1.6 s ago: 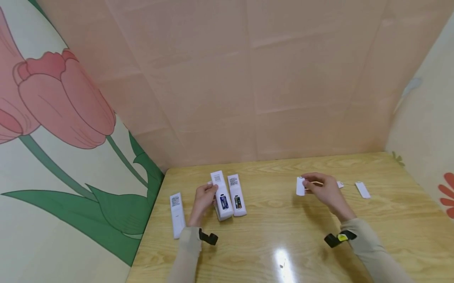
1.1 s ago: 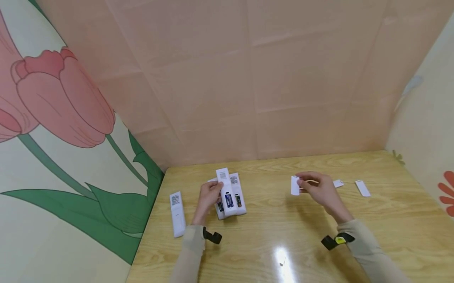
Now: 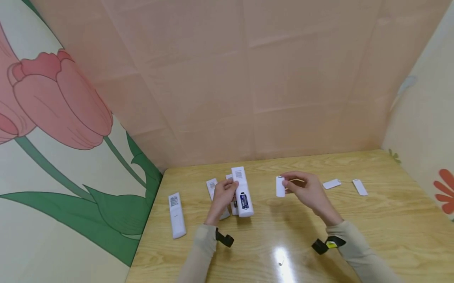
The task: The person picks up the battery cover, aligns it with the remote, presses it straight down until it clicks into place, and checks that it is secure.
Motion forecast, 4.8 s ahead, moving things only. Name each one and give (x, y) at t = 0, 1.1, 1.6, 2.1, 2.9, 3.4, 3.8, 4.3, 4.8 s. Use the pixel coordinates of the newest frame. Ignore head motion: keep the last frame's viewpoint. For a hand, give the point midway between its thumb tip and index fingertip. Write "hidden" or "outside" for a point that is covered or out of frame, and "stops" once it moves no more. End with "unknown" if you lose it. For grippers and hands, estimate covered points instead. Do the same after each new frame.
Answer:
white remote control: (242, 191) (255, 192) (258, 192) stops
white battery cover: (280, 186) (270, 192) (266, 195) (264, 198) stops
left hand: (244, 181) (258, 181) (261, 181) stops
right hand: (291, 179) (280, 184) (276, 187) (275, 190) (273, 194) stops

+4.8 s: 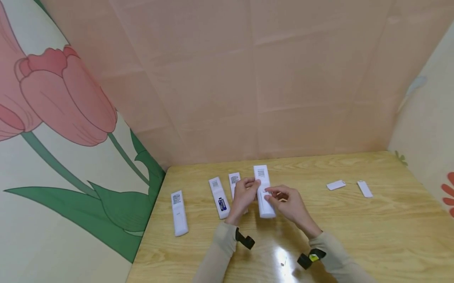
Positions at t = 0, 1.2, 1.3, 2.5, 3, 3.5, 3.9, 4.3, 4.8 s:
white remote control: (265, 192) (267, 192) (267, 192) (258, 189) (252, 188) (245, 188) (240, 189) (234, 188) (227, 188)
white battery cover: (266, 201) (268, 203) (269, 203) (260, 201) (254, 200) (248, 200) (243, 200) (237, 199) (230, 200)
left hand: (267, 180) (270, 179) (270, 179) (261, 177) (254, 177) (247, 177) (240, 179) (235, 177) (227, 178)
right hand: (275, 194) (279, 192) (279, 193) (271, 195) (265, 197) (261, 200) (256, 201) (251, 200) (243, 201)

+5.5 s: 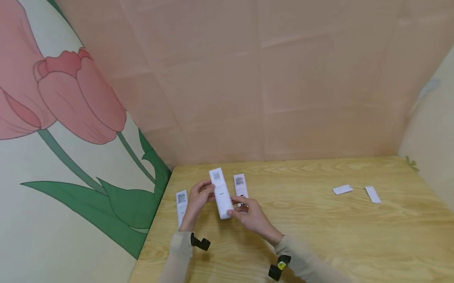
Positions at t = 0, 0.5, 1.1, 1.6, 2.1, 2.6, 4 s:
white remote control: (221, 193) (217, 195) (212, 197) (208, 200) (206, 201) (206, 204) (205, 205)
white battery cover: (223, 204) (220, 205) (215, 208) (212, 209) (210, 210) (208, 213) (207, 215)
left hand: (222, 183) (217, 186) (213, 190) (211, 193) (209, 195) (209, 198) (208, 202)
right hand: (237, 206) (233, 208) (228, 211) (224, 212) (221, 213) (220, 215) (217, 220)

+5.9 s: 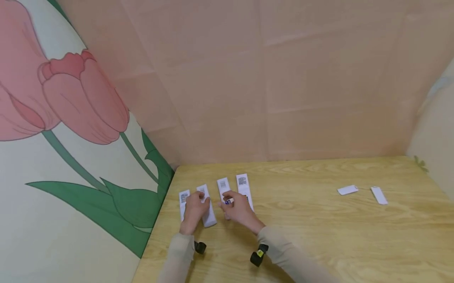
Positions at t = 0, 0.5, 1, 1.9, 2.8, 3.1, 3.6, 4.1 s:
left hand: (215, 197) (221, 195) (230, 197) (232, 194) (233, 193) (233, 193) (230, 193) (229, 187)
right hand: (229, 200) (250, 197) (265, 193) (286, 185) (306, 182) (316, 183) (332, 183) (342, 185)

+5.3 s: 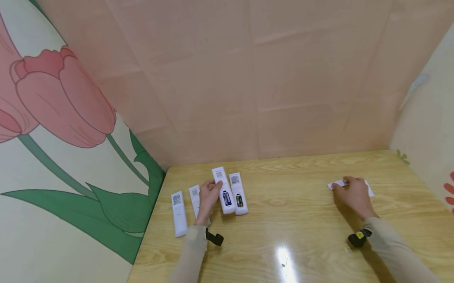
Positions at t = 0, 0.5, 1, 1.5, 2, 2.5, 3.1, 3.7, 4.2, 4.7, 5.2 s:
white remote control: (223, 190) (232, 191) (238, 193) (244, 192) (252, 193) (254, 193) (257, 195) (261, 195) (263, 196) (266, 196) (267, 197)
white battery cover: (337, 184) (337, 185) (338, 184) (335, 184) (330, 183) (325, 180) (318, 181) (311, 185) (306, 186) (295, 192) (290, 195)
left hand: (228, 181) (236, 182) (243, 183) (249, 183) (256, 184) (259, 185) (261, 185) (265, 185) (267, 187) (269, 187) (271, 187)
right hand: (347, 182) (348, 184) (348, 183) (348, 180) (342, 176) (337, 173) (329, 174) (323, 177) (316, 179) (306, 184) (300, 188)

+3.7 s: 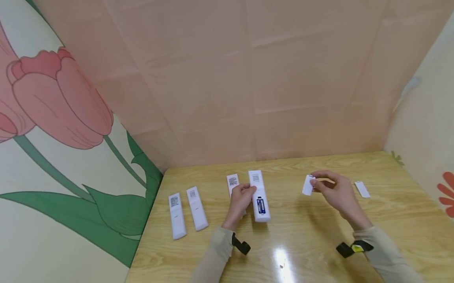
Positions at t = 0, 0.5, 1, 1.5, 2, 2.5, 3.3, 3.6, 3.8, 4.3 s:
white remote control: (259, 196) (261, 197) (263, 197) (265, 198) (266, 199) (266, 199) stops
white battery cover: (309, 186) (303, 187) (293, 193) (287, 196) (286, 198) (283, 199) (277, 202) (277, 204) (276, 204) (274, 207)
left hand: (263, 186) (265, 188) (267, 188) (269, 188) (270, 189) (270, 189) (271, 189) stops
right hand: (320, 178) (313, 180) (303, 185) (298, 188) (295, 190) (292, 191) (287, 195) (285, 196) stops

